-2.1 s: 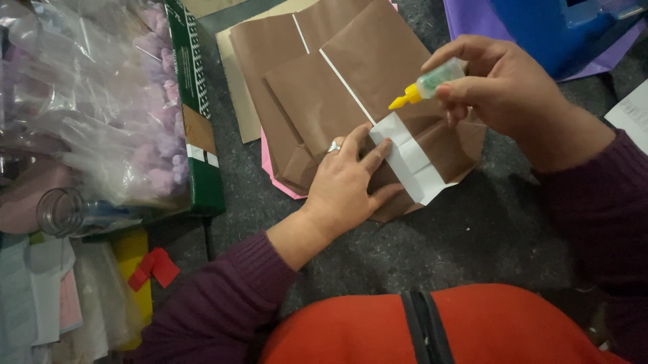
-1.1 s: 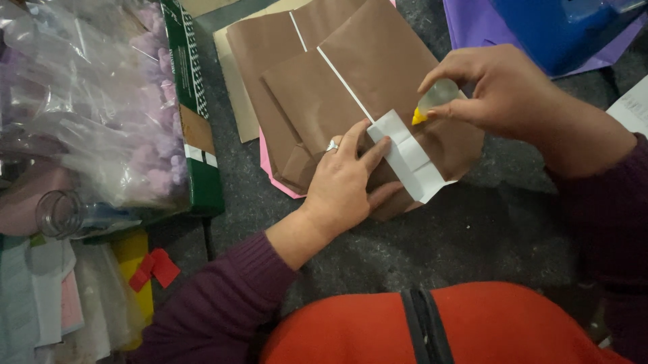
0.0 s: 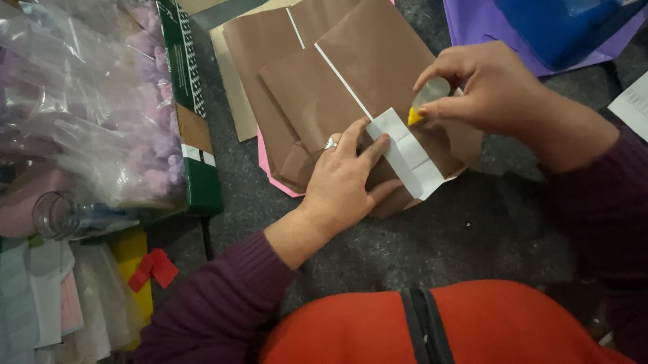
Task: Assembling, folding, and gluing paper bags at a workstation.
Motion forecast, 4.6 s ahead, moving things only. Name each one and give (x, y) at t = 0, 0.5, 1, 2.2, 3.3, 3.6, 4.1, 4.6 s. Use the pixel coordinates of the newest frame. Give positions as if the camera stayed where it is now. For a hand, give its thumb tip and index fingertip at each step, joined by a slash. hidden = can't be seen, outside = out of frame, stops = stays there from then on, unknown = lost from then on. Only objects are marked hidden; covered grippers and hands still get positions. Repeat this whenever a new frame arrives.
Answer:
small glue bottle with yellow nozzle: (429, 97) (434, 87) (428, 87) (399, 100) (388, 104) (392, 103) (385, 109) (386, 110)
left hand: (397, 186)/(385, 139) (398, 185)/(385, 139) (396, 186)/(384, 140) (388, 188)/(380, 148) (378, 196)/(390, 159) (382, 201)/(387, 163) stops
right hand: (423, 115)/(419, 90) (423, 104)/(425, 83) (419, 102)/(419, 82) (392, 112)/(391, 91) (381, 120)/(381, 97) (385, 120)/(385, 98) (378, 124)/(376, 105) (380, 127)/(378, 105)

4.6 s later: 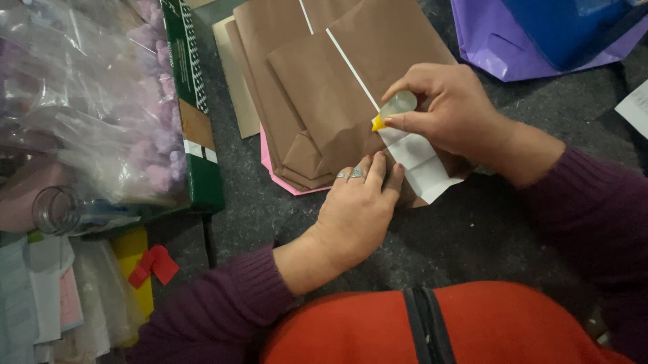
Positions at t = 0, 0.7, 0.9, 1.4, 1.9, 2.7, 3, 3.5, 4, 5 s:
small glue bottle with yellow nozzle: (395, 108) (399, 115) (399, 115) (417, 115) (414, 127) (415, 143) (451, 97) (459, 105) (456, 106) (467, 120)
left hand: (385, 201)/(394, 163) (389, 204)/(395, 173) (388, 206)/(391, 175) (397, 208)/(387, 184) (403, 215)/(385, 172) (404, 213)/(378, 173) stops
right hand: (388, 125)/(387, 103) (393, 132)/(389, 112) (393, 131)/(389, 112) (413, 130)/(405, 113) (409, 147)/(404, 122) (410, 160)/(405, 138) (447, 118)/(438, 100) (458, 115)/(453, 94) (452, 117)/(450, 97) (461, 129)/(456, 114)

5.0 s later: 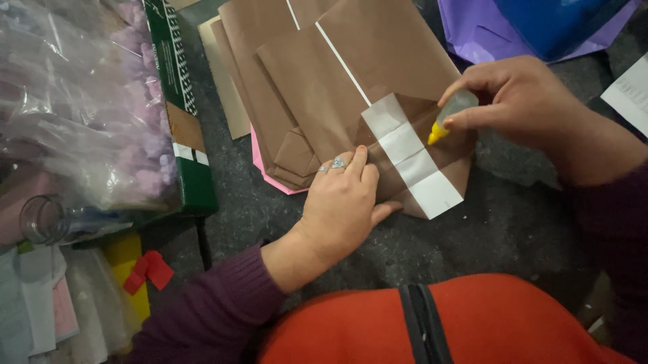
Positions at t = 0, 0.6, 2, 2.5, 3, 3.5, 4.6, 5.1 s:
small glue bottle with yellow nozzle: (454, 112) (425, 133) (471, 143) (476, 151) (486, 158) (490, 163) (423, 162) (431, 175)
right hand: (449, 122)/(443, 107) (424, 144)/(416, 122) (464, 153)/(464, 134) (471, 157)/(468, 138) (480, 173)/(478, 160) (484, 175)/(481, 162) (419, 176)/(416, 153) (425, 187)/(422, 168)

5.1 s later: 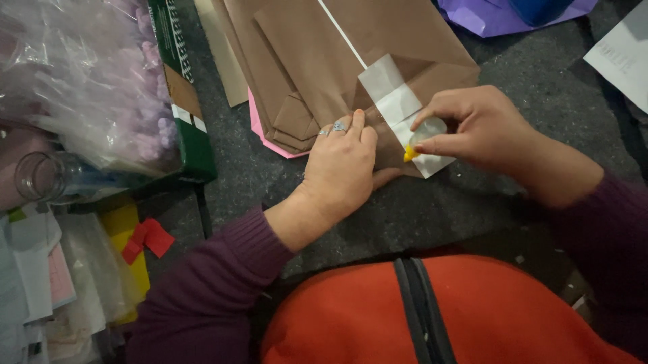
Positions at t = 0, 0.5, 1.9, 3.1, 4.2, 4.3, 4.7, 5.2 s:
small glue bottle with yellow nozzle: (425, 135) (433, 145) (458, 132) (481, 115) (535, 62) (537, 60) stops
left hand: (395, 175)/(366, 135) (395, 174)/(365, 132) (394, 174)/(364, 133) (389, 177)/(362, 134) (393, 173)/(362, 134) (387, 171)/(363, 132) (389, 168)/(365, 137) (388, 156)/(364, 137)
right hand: (419, 148)/(416, 129) (427, 161)/(424, 144) (453, 153)/(447, 140) (472, 125)/(473, 107) (523, 79)/(566, 35) (521, 79)/(564, 35) (536, 124)/(540, 109) (450, 163)/(441, 129)

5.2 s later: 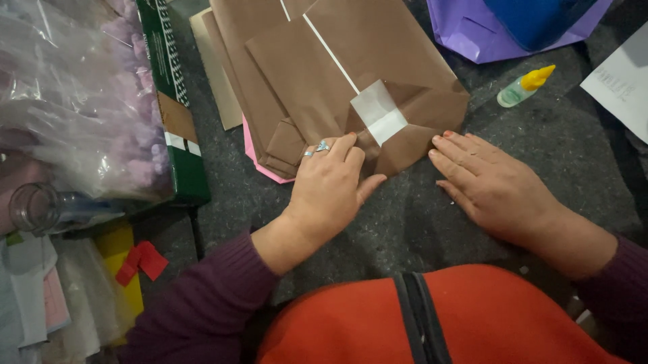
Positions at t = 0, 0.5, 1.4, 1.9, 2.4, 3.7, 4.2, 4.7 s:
left hand: (381, 180)/(357, 160) (378, 184)/(359, 159) (377, 179)/(358, 158) (379, 176)/(346, 119) (377, 181)/(367, 123) (378, 189)/(372, 151) (379, 189)/(371, 150) (378, 190)/(380, 152)
right hand: (442, 186)/(433, 153) (438, 188)/(431, 149) (443, 160)/(441, 117) (454, 150)/(444, 127) (453, 150)/(449, 130) (447, 149)/(440, 142) (450, 153)/(427, 141) (452, 150)/(419, 136)

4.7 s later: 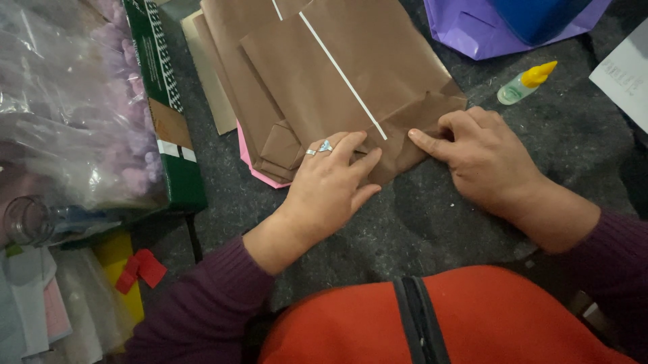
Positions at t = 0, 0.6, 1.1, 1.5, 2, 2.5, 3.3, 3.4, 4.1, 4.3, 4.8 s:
left hand: (375, 191)/(376, 152) (373, 193)/(375, 155) (375, 196)/(370, 147) (429, 223)/(390, 137) (422, 222)/(374, 135) (415, 217)/(349, 139) (412, 218)/(349, 138) (416, 215)/(351, 132) (419, 209)/(376, 129) (419, 208)/(376, 127) (412, 208)/(372, 123)
right hand: (450, 148)/(415, 136) (395, 206)/(386, 128) (387, 203)/(382, 116) (384, 198)/(380, 121) (387, 199)/(387, 112) (387, 203)/(404, 97) (389, 189)/(411, 98) (390, 188)/(409, 98) (389, 186)/(410, 95) (388, 181)/(408, 93) (392, 178)/(414, 88)

